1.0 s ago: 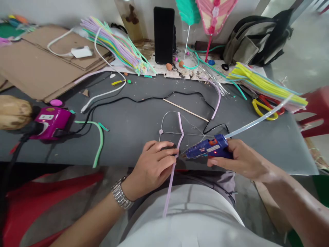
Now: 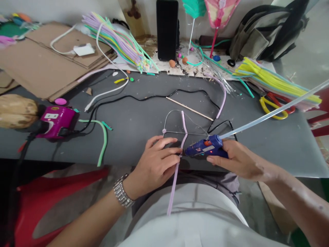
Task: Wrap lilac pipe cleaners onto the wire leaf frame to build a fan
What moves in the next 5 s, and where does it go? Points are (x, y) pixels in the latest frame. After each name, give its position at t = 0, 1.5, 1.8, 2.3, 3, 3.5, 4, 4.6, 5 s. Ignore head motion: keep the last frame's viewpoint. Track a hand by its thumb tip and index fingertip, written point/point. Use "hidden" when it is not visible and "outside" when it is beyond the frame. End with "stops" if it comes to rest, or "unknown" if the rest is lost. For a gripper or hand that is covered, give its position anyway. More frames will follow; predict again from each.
blue hot glue gun: (208, 148) (207, 148) (207, 147) (207, 148) (207, 148) (230, 133) (244, 128) (259, 122) (259, 122)
left hand: (176, 160)/(179, 164) (176, 159)/(179, 164) (176, 160)/(179, 164) (176, 160)/(179, 164) (176, 159)/(179, 164) (176, 159)/(180, 164) (178, 157)/(181, 162) (179, 152)/(182, 156) (181, 149)/(183, 152)
right hand: (206, 157)/(224, 162) (206, 157)/(216, 162) (206, 157)/(214, 161) (206, 157)/(216, 162) (206, 157)/(215, 162) (226, 147)/(223, 150) unknown

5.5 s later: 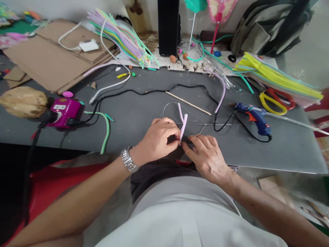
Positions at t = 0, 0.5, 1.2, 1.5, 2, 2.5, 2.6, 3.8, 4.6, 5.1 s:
wire leaf frame: (184, 123) (184, 124) (184, 124) (185, 124) (184, 124) (184, 124) (185, 124) (177, 121) (201, 123) (187, 135)
lilac pipe cleaner: (184, 125) (183, 124) (182, 121) (182, 121) (182, 121) (182, 120) (182, 121) (175, 122) (201, 122) (187, 135)
left hand: (177, 138)/(178, 140) (176, 136)/(179, 137) (179, 137)/(179, 138) (179, 136)/(178, 138) (180, 135)/(179, 138) (179, 137)/(180, 138) (179, 136)/(179, 138) (157, 166)/(156, 175) (199, 140)/(200, 136) (196, 141)/(193, 143)
right hand: (191, 151)/(182, 145) (191, 151)/(182, 145) (188, 155)/(180, 146) (188, 155)/(180, 146) (188, 152)/(180, 146) (190, 153)/(180, 146) (190, 152)/(179, 146) (208, 122)/(205, 125) (196, 175)/(193, 170) (223, 146)/(221, 145)

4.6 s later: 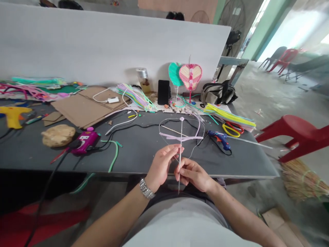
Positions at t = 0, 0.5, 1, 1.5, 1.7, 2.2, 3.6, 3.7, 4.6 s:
wire leaf frame: (181, 139) (174, 146) (174, 151) (170, 151) (172, 153) (173, 152) (175, 153) (175, 153) (175, 143)
lilac pipe cleaner: (181, 139) (174, 146) (174, 150) (170, 150) (172, 152) (173, 152) (175, 153) (175, 153) (175, 144)
left hand: (180, 147)/(182, 148) (178, 148)/(178, 151) (177, 152)/(177, 156) (174, 153)/(175, 156) (177, 157)/(177, 159) (184, 169)/(183, 167) (187, 170)/(185, 170) (187, 169)/(185, 168) (166, 167)/(164, 172)
right hand: (180, 170)/(179, 172) (195, 153)/(195, 153) (202, 145)/(200, 147) (193, 152)/(194, 157) (190, 150)/(192, 154) (192, 150)/(194, 152) (193, 150)/(196, 154) (192, 149)/(196, 153) (188, 148)/(192, 147)

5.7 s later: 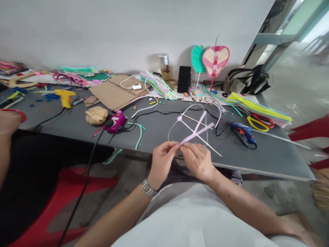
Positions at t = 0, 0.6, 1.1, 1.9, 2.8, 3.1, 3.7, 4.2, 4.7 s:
wire leaf frame: (194, 132) (189, 134) (189, 137) (190, 133) hidden hidden (188, 128) stops
lilac pipe cleaner: (194, 134) (189, 136) (189, 140) (190, 134) hidden hidden (188, 129) (186, 131) (188, 132)
red and yellow scissors: (260, 122) (260, 122) (260, 122) (260, 122) (260, 122) (262, 128) (269, 148) (210, 162) (208, 159)
left hand: (181, 145)/(182, 146) (183, 149)/(181, 151) (186, 151)/(185, 152) (184, 149)/(184, 153) unknown
right hand: (184, 151)/(179, 150) (186, 140)/(187, 142) (187, 143)/(187, 144) (188, 147)/(185, 148) (244, 126)/(241, 123) unknown

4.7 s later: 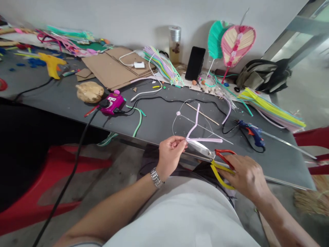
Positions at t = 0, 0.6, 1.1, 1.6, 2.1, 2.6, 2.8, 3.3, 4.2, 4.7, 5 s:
wire leaf frame: (196, 124) (194, 128) (190, 128) (187, 125) (186, 128) (187, 127) (187, 127) (186, 127) (185, 126) (197, 113) (210, 111)
lilac pipe cleaner: (196, 126) (193, 129) (190, 128) (187, 125) (186, 128) (187, 127) (187, 128) (187, 127) (185, 126) (198, 110) (210, 112)
red and yellow scissors: (213, 157) (211, 159) (255, 144) (283, 137) (278, 134) (270, 121) (271, 117) (274, 119) stops
left hand: (187, 141)/(187, 142) (187, 143)/(186, 145) (181, 137)/(178, 140) (175, 131)/(171, 133) (175, 129)/(170, 131) (175, 129)/(171, 132) (174, 129)/(171, 132) (175, 128)/(174, 131) (172, 126)/(173, 132) (182, 130)/(180, 137) (202, 149)/(199, 153)
right hand: (218, 166)/(224, 162) (218, 165)/(222, 169) (253, 154)/(258, 156) (278, 134)/(284, 142) (285, 139)/(282, 133) (274, 125)/(271, 120) (278, 118)/(274, 116) (192, 145)/(191, 146) (191, 142)/(190, 145) (196, 129)/(198, 133) (209, 129)/(208, 134)

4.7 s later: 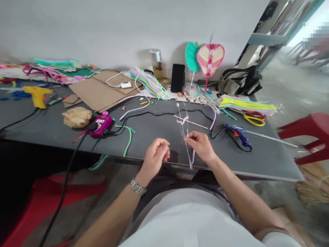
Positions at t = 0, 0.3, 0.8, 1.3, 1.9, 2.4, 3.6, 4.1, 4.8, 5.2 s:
wire leaf frame: (183, 123) (193, 121) (188, 125) (181, 130) (182, 133) (182, 136) (175, 132) (161, 129) (182, 139) (164, 131)
lilac pipe cleaner: (183, 121) (193, 122) (188, 125) (181, 130) (182, 133) (182, 136) (175, 133) (161, 129) (182, 140) (164, 132)
left hand: (170, 143)/(169, 149) (191, 158)/(190, 162) (189, 153)/(189, 154) (180, 153)/(177, 154) (183, 152)/(182, 155) (184, 155)/(182, 157) (179, 151)/(178, 152) (166, 147)/(166, 146) (185, 159)/(181, 162) (170, 150)/(169, 148)
right hand: (184, 139)/(186, 142) (193, 139)/(195, 143) (188, 145)/(189, 147) (202, 131)/(201, 135) (202, 132)/(203, 138) (201, 133)/(202, 138) (179, 155)/(179, 158) (190, 184)/(189, 189) (178, 152)/(175, 153) (191, 182)/(198, 192)

